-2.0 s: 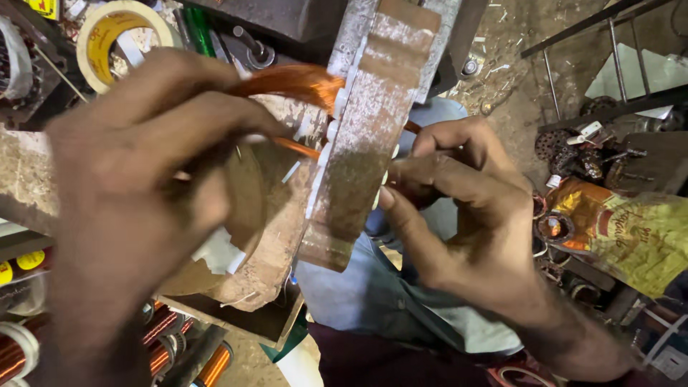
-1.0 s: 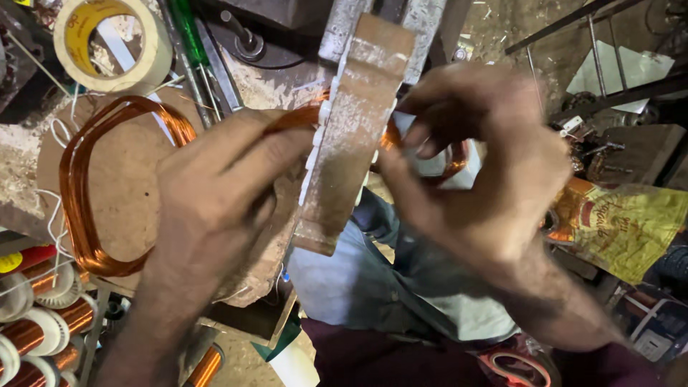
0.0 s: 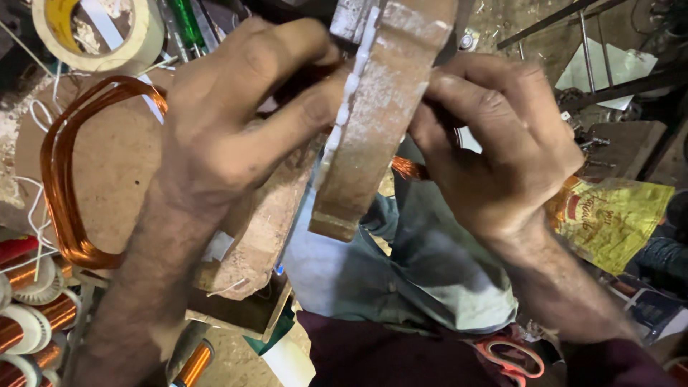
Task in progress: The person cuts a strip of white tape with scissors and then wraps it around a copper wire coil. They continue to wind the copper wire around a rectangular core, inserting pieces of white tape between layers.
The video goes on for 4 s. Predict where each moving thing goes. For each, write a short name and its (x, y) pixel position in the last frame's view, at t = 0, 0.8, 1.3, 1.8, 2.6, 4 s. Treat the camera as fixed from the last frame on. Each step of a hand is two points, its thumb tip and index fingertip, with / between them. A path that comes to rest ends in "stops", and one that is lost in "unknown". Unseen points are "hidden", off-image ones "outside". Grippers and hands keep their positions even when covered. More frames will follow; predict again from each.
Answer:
metal stator core: (381, 118) (381, 118) (381, 118) (379, 63) (385, 85) (371, 124)
small copper wire coil: (403, 163) (331, 104) (328, 108) (418, 74) (433, 105) (410, 132)
metal vise handle: hidden hidden hidden hidden (447, 42) (406, 91)
left hand: (333, 97)/(345, 78) (297, 67)/(306, 43) (302, 90)/(331, 82) (347, 255)/(292, 29) (346, 187)/(301, 65) (317, 200)/(305, 103)
right hand: (417, 102)/(440, 80) (422, 113)/(437, 96) (385, 102)/(450, 7) outside (396, 56)/(400, 44) (389, 69)/(385, 76)

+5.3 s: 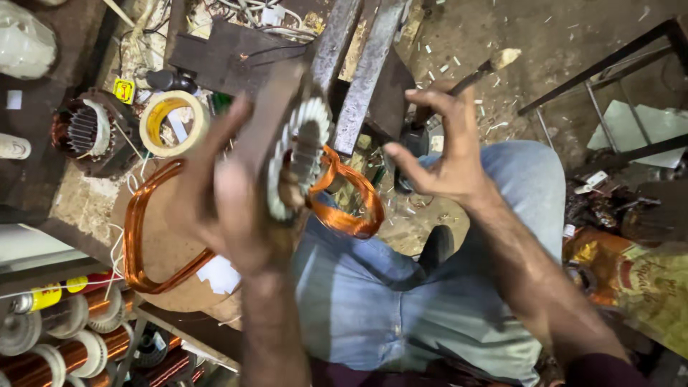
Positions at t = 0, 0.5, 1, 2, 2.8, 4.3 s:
metal stator core: (285, 145) (254, 183) (265, 156) (273, 138) (267, 131) (315, 148)
small copper wire coil: (342, 193) (323, 211) (329, 181) (316, 166) (296, 154) (391, 180)
metal vise handle: (464, 84) (443, 88) (450, 80) (424, 109) (436, 137) hidden
left hand: (234, 185)/(241, 124) (149, 218)/(187, 145) (201, 200)/(206, 144) (255, 188)/(250, 143) (264, 148)/(260, 129) (290, 170)/(277, 141)
right hand: (390, 148)/(421, 98) (381, 123)/(421, 96) (410, 94)/(449, 70) (404, 58)/(410, 53) (398, 61)/(403, 59) (503, 240)/(456, 198)

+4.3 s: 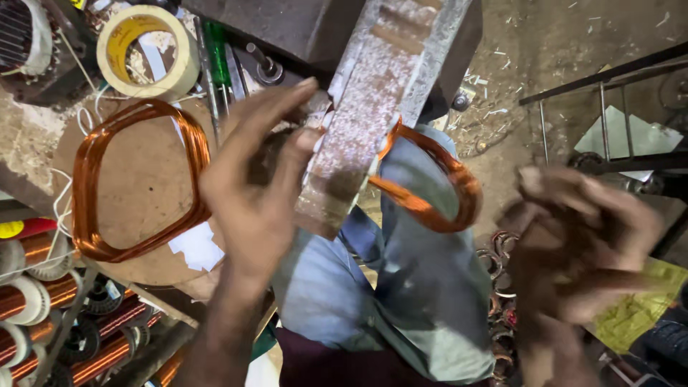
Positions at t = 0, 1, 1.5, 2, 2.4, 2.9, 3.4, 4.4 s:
small copper wire coil: (421, 174) (417, 187) (428, 172) (397, 161) (409, 155) (413, 154) (409, 152) (392, 153)
left hand: (306, 143)/(298, 102) (365, 181)/(314, 158) (370, 200)/(324, 165) (331, 187)/(363, 164) (326, 174)/(348, 150) (312, 172)/(330, 155) (334, 164)/(344, 150) (274, 180)/(303, 172)
right hand: (549, 280)/(492, 210) (435, 233)/(447, 182) (435, 227)/(448, 128) (379, 170)/(409, 144) (396, 209)/(418, 187) (389, 191)/(410, 161) (393, 191)/(408, 180) (390, 181)/(397, 181)

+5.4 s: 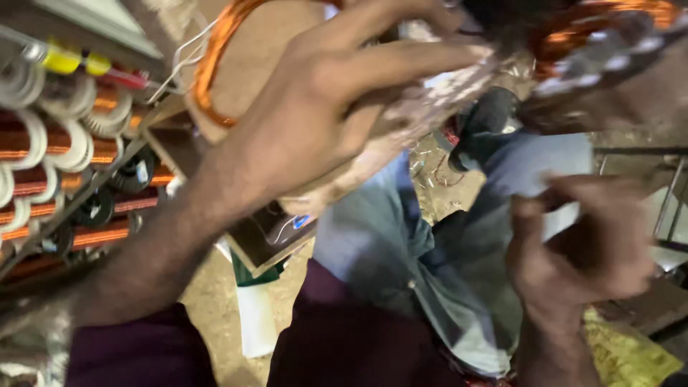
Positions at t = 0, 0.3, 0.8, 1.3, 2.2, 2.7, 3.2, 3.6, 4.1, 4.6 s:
small copper wire coil: (597, 27) (597, 27) (597, 27) (597, 27) (597, 27) (593, 63) (583, 59) (630, 131) (656, 155) (648, 168)
small white insulation paper piece: hidden (306, 193) (311, 177) (472, 256) (671, 156) (669, 122) hidden hidden hidden hidden
left hand: (405, 98)/(440, 67) (250, 183)/(263, 159) (253, 190)/(249, 166) (455, 261)/(469, 244) (554, 50)/outside (637, 40)/(653, 9) (630, 21)/outside (650, 55)/(664, 41) outside outside
right hand: (513, 181)/(544, 161) (329, 199)/(309, 184) (328, 178)/(326, 169) (474, 275)/(485, 249) (675, 176)/outside (687, 136)/outside (616, 146)/(651, 109) outside outside outside

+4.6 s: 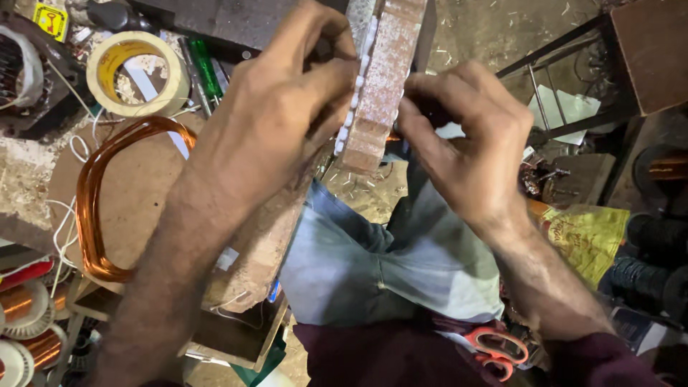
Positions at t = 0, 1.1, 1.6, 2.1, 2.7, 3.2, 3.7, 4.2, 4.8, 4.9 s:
small copper wire coil: (396, 131) (375, 115) (381, 111) (366, 119) (346, 52) stops
small white insulation paper piece: hidden hidden hidden hidden (242, 271) (220, 250) (291, 250) (322, 232) (375, 33) (376, 31)
left hand: (355, 92)/(362, 70) (341, 85)/(332, 73) (341, 76)/(346, 64) (324, 78)/(324, 62) (129, 295)/(122, 287) (188, 290)/(169, 273) (276, 254)/(271, 248) (305, 233)/(305, 225) (289, 39)/(290, 22) (308, 21)/(308, 6)
right hand: (403, 104)/(412, 85) (392, 93)/(397, 73) (405, 94)/(405, 77) (396, 103)/(402, 108) (265, 272)/(255, 264) (229, 250)/(220, 236) (309, 243)/(297, 233) (340, 228)/(330, 221) (400, 61)/(407, 45) (397, 55)/(402, 41)

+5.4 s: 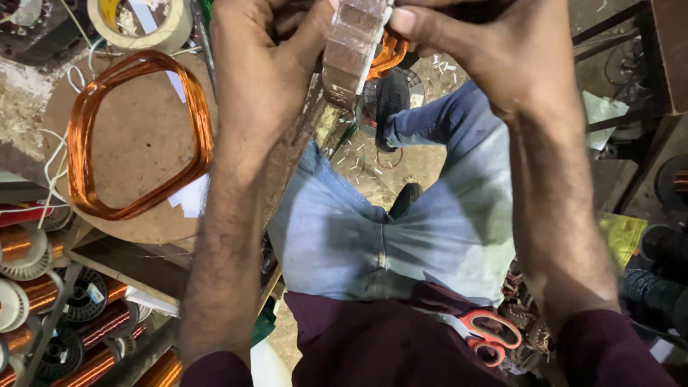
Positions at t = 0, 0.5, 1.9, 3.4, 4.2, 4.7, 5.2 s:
metal stator core: (357, 45) (357, 45) outside (336, 24) (313, 84) (318, 113) (360, 52)
small copper wire coil: (387, 54) (387, 54) (351, 59) (335, 139) hidden hidden hidden
metal vise handle: hidden hidden outside (453, 27) (427, 46) (422, 72) hidden
left hand: outside/(336, 4) (301, 95)/(294, 18) (326, 22)/(302, 24) (294, 63)/(295, 78) (309, 46)/(304, 84) (305, 76)/(302, 100) (350, 72)/(326, 99)
right hand: (394, 13)/outside outside outside outside outside outside outside

